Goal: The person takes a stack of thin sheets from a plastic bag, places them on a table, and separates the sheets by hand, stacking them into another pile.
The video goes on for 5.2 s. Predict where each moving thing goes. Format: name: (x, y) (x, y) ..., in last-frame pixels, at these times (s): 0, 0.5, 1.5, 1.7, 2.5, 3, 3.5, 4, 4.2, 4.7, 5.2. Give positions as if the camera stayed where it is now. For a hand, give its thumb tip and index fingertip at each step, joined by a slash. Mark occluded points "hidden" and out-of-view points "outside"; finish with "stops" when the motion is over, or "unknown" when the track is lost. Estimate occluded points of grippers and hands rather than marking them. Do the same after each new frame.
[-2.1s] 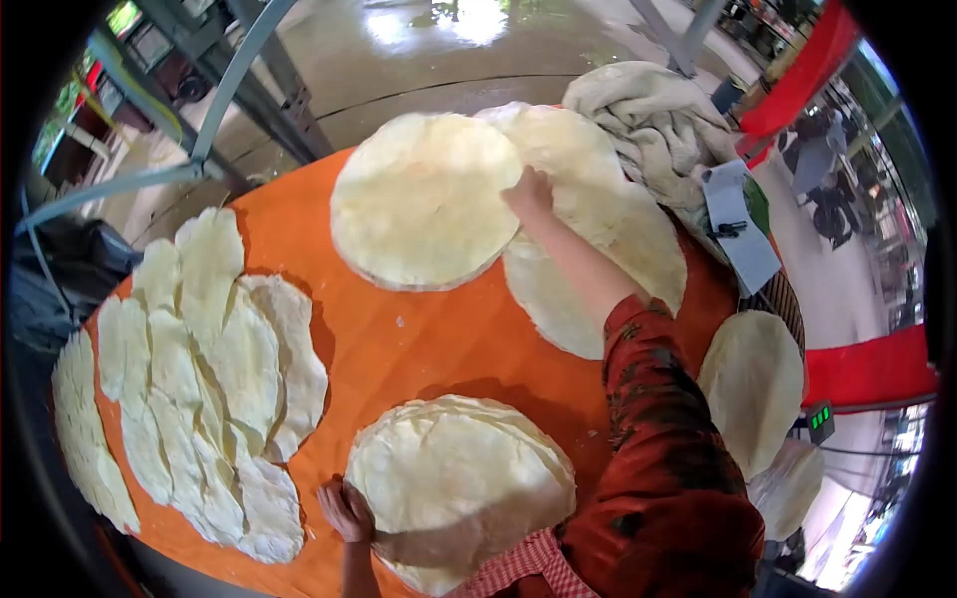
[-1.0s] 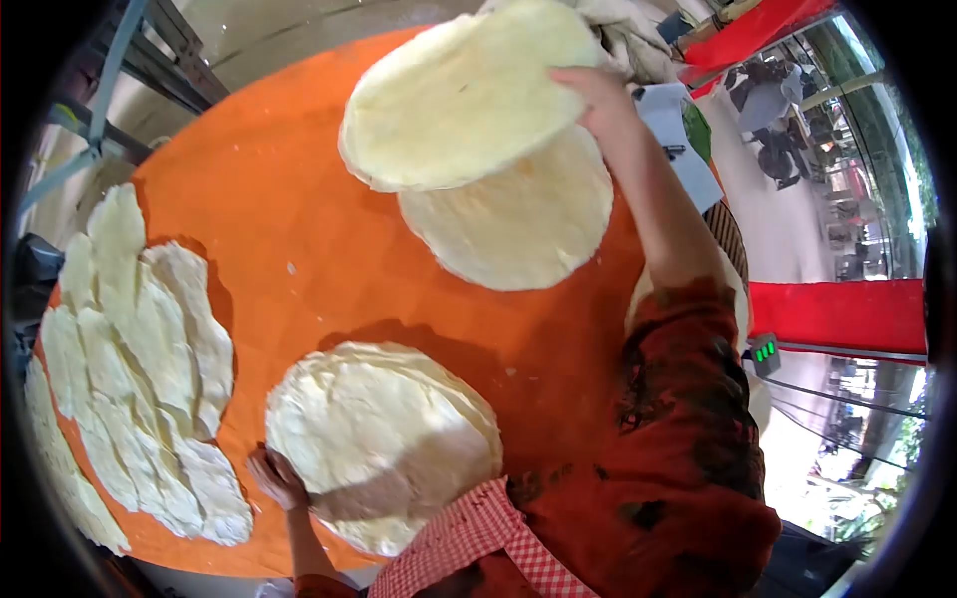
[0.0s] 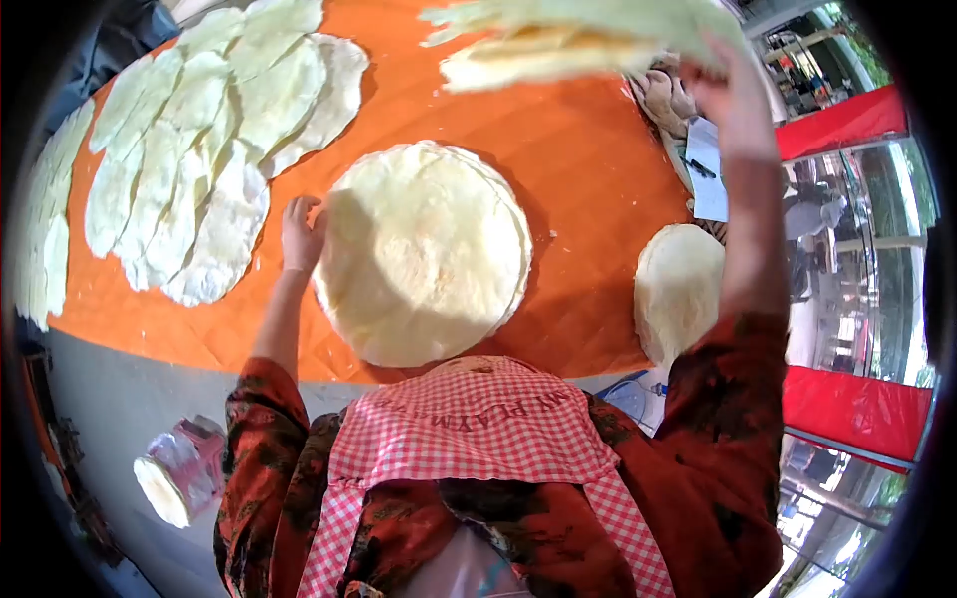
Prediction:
bunch of thin round sheets: (576, 33) (404, 252) (413, 255) (415, 254) (408, 246) (407, 245) (446, 157) (401, 173) (391, 245) (380, 240) (402, 230)
left hand: (323, 212)/(320, 211) (338, 304)/(372, 286) (392, 331)/(389, 319) (397, 342)/(394, 320) (399, 324)/(390, 308) (394, 321)/(386, 303) (380, 330)/(384, 323) (379, 331)/(384, 319) (380, 334)/(385, 324) (385, 335)/(388, 326) (358, 341)/(348, 331)
right hand: (703, 40)/(697, 22) (461, 358)/(462, 342) (419, 344)/(413, 321) (416, 348)/(408, 305) (412, 331)/(406, 298) (407, 337)/(402, 300) (503, 109)/(500, 112) (415, 247)/(421, 250) (404, 294)/(408, 294) (441, 241)/(446, 248) (445, 299)/(430, 296)

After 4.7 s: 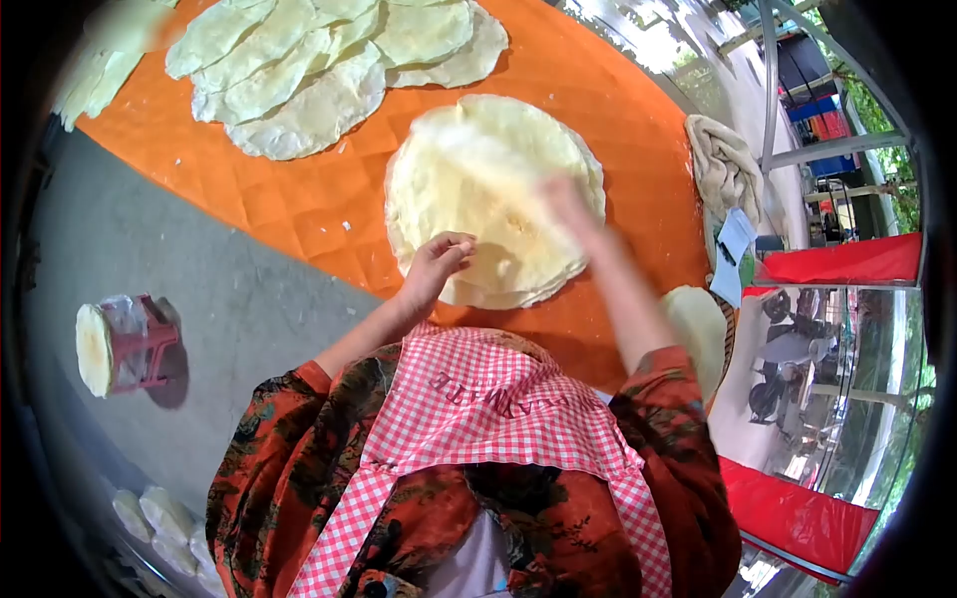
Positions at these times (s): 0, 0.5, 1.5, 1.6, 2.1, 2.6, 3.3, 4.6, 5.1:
bunch of thin round sheets: (490, 167) (505, 173) (500, 179) (500, 178) (502, 164) (482, 166) (480, 182) (531, 189) (564, 166)
left hand: (458, 246)/(463, 242) (418, 250)/(407, 240) (437, 231)/(431, 219) (447, 235)/(434, 219) (447, 245)/(438, 241) (432, 237)/(437, 233) (433, 218)/(438, 218) (490, 258)/(496, 257) (506, 296)/(494, 279)
right hand: (543, 190)/(542, 199) (512, 247)/(500, 240) (477, 262)/(486, 238) (473, 267)/(486, 239) (553, 172)/(542, 171) (495, 227)/(485, 219) (531, 201)/(530, 206) (531, 281)/(535, 246) (595, 191)/(591, 194)

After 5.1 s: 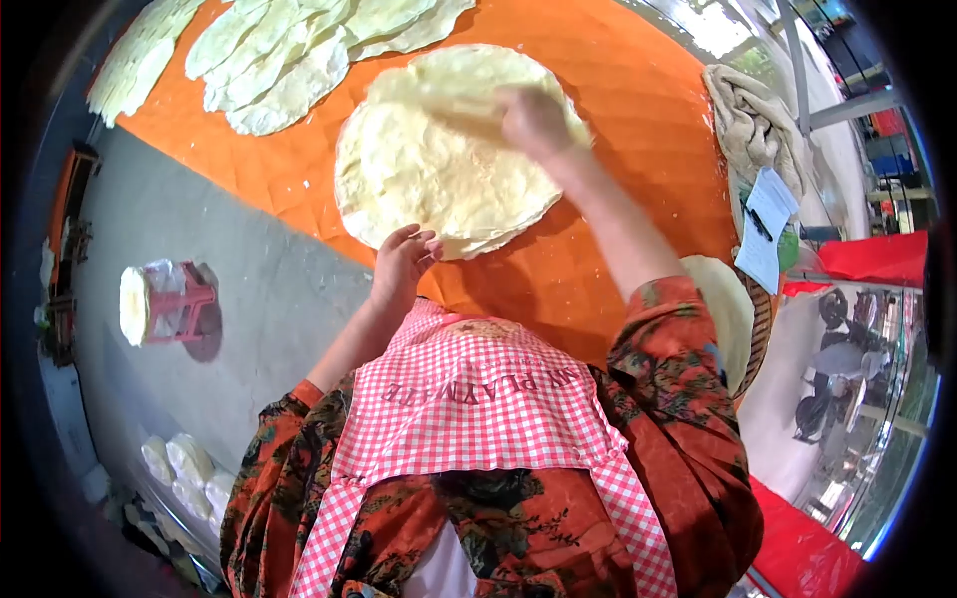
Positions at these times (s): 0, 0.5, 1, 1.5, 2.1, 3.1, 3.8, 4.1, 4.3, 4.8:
bunch of thin round sheets: (456, 93) (458, 120) (447, 74) (439, 130) (434, 39) (430, 127) (424, 54) (444, 124) (440, 128) (422, 48)
left hand: (420, 239)/(418, 224) (417, 231)/(408, 220) (418, 225)/(423, 226) (428, 209)/(432, 209) (392, 221)/(385, 213) (405, 208)/(404, 199) (411, 225)/(400, 218) (416, 225)/(415, 219) (417, 222)/(419, 213) (360, 182)/(400, 181)
right hand: (500, 114)/(500, 119) (491, 173)/(488, 176) (478, 158)/(475, 161) (478, 218)/(464, 195) (486, 108)/(459, 96) (462, 213)/(452, 193) (483, 127)/(468, 125) (489, 183)/(480, 182) (467, 211)/(457, 194) (468, 85)/(464, 90)

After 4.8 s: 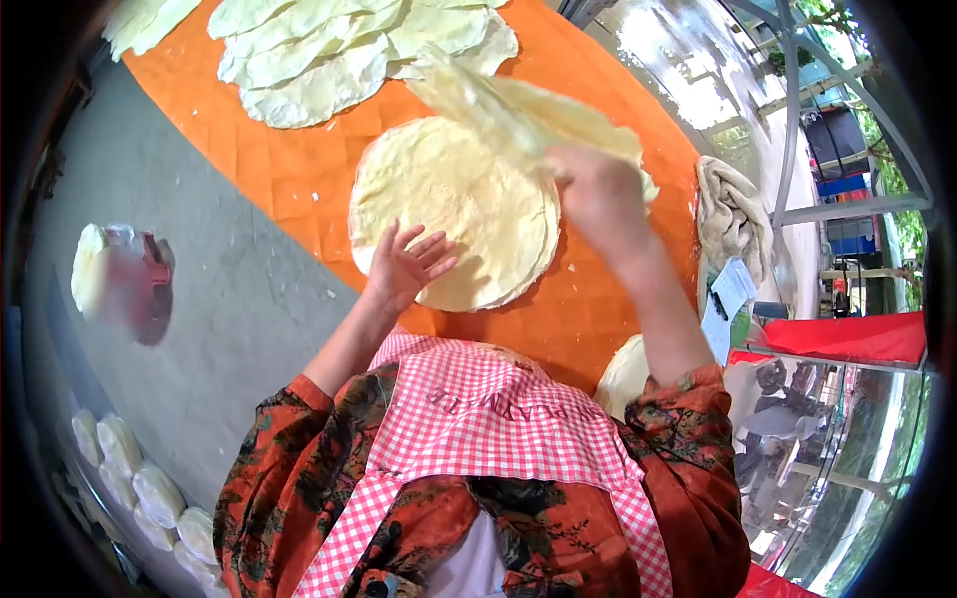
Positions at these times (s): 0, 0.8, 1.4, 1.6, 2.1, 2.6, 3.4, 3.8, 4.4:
bunch of thin round sheets: (526, 123) (482, 160) (480, 210) (485, 214) (486, 221) (476, 216) (484, 256) (562, 327) (615, 595)
left hand: (395, 221)/(427, 226) (380, 221)/(389, 210) (402, 239)/(398, 235) (396, 242)/(391, 235) (409, 264)/(403, 240) (409, 167)/(419, 172) (394, 176)/(412, 186) (489, 179)/(493, 172) (634, 559)/(643, 551)
right hand: (559, 177)/(553, 179) (597, 124)/(580, 119) (545, 229)/(556, 234) (552, 228)/(552, 228) (541, 269)/(545, 258) (552, 280)/(539, 274) (540, 303)/(553, 288) (600, 388)/(631, 376) outside

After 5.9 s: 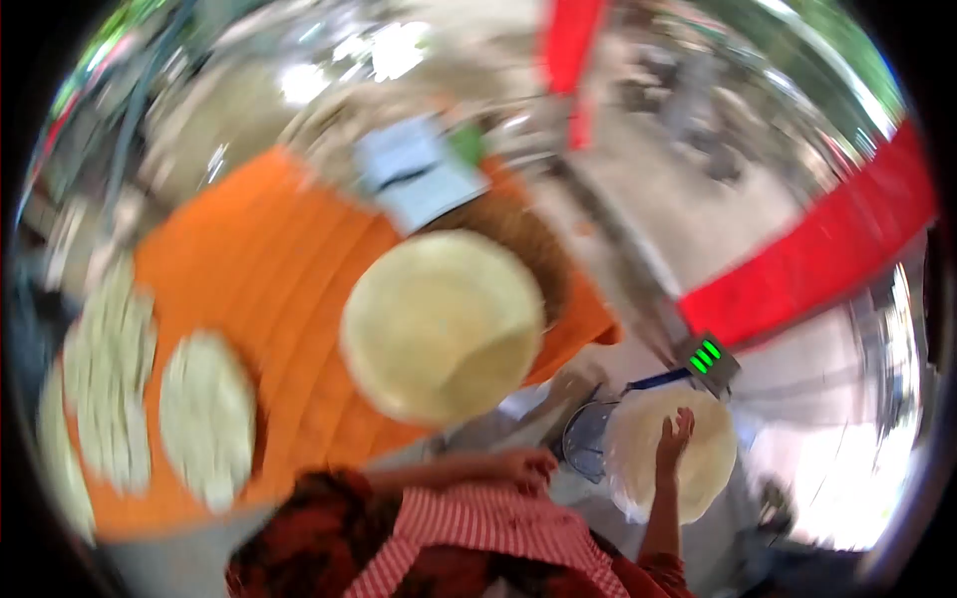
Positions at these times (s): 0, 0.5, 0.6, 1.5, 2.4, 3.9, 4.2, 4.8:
thin round pale sheets: (206, 416) (206, 416) (206, 416) (207, 429) (148, 300) (190, 388) (198, 413) (209, 415)
left hand: (542, 486)/(554, 473) (316, 550)/(319, 543) (313, 559)/(315, 553) (210, 510)/(205, 503) (214, 492)/(217, 489) (209, 499)/(210, 497) (202, 496)/(202, 491) (203, 492)/(203, 485)
right hand: (667, 421)/(680, 408) (296, 483)/(287, 471) (269, 493)/(256, 482) (219, 499)/(203, 486) (90, 313)/(95, 308) (207, 458)/(200, 456) (195, 458)/(191, 456) (219, 475)/(211, 459)

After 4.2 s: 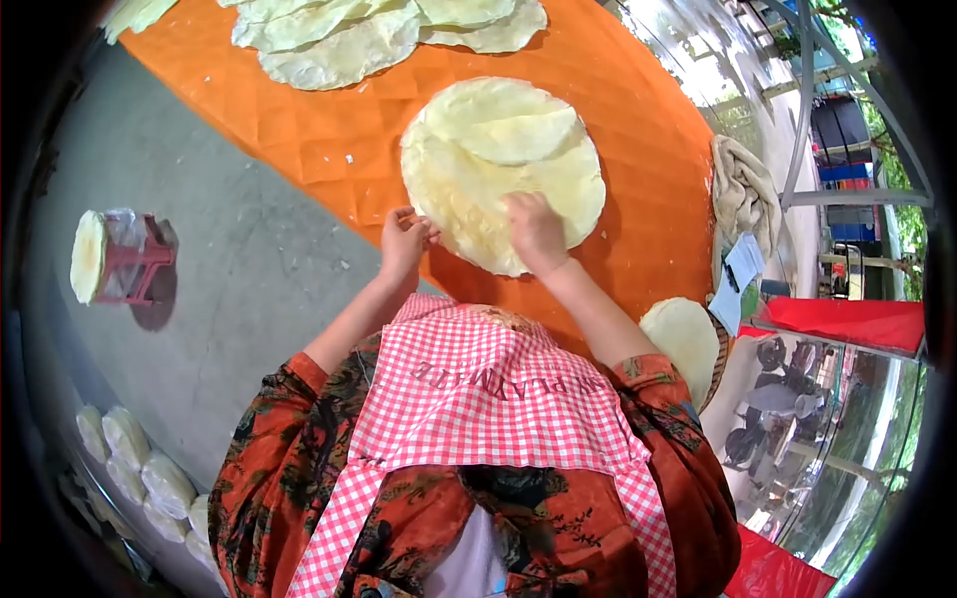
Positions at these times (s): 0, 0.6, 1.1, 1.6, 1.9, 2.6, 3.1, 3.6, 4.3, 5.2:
thin round pale sheets: (505, 157) (500, 165) (497, 163) (584, 19) (492, 156) (556, 61) (507, 160) (516, 172) (524, 168) (556, 42)
left hand: (426, 221)/(422, 211) (445, 228)/(448, 219) (449, 225)/(449, 217) (452, 229)/(454, 226) (455, 221)/(458, 221) (420, 218)/(415, 209) (455, 256)/(461, 253) (466, 256)/(469, 247) (477, 254)/(476, 237) (480, 254)/(473, 253)
right hand: (513, 214)/(505, 203) (484, 242)/(492, 218) (477, 242)/(489, 217) (616, 89)/(594, 82) (492, 217)/(491, 218) (584, 156)/(567, 145) (523, 226)/(511, 215) (521, 242)/(510, 225) (507, 250)/(511, 217) (618, 7)/outside

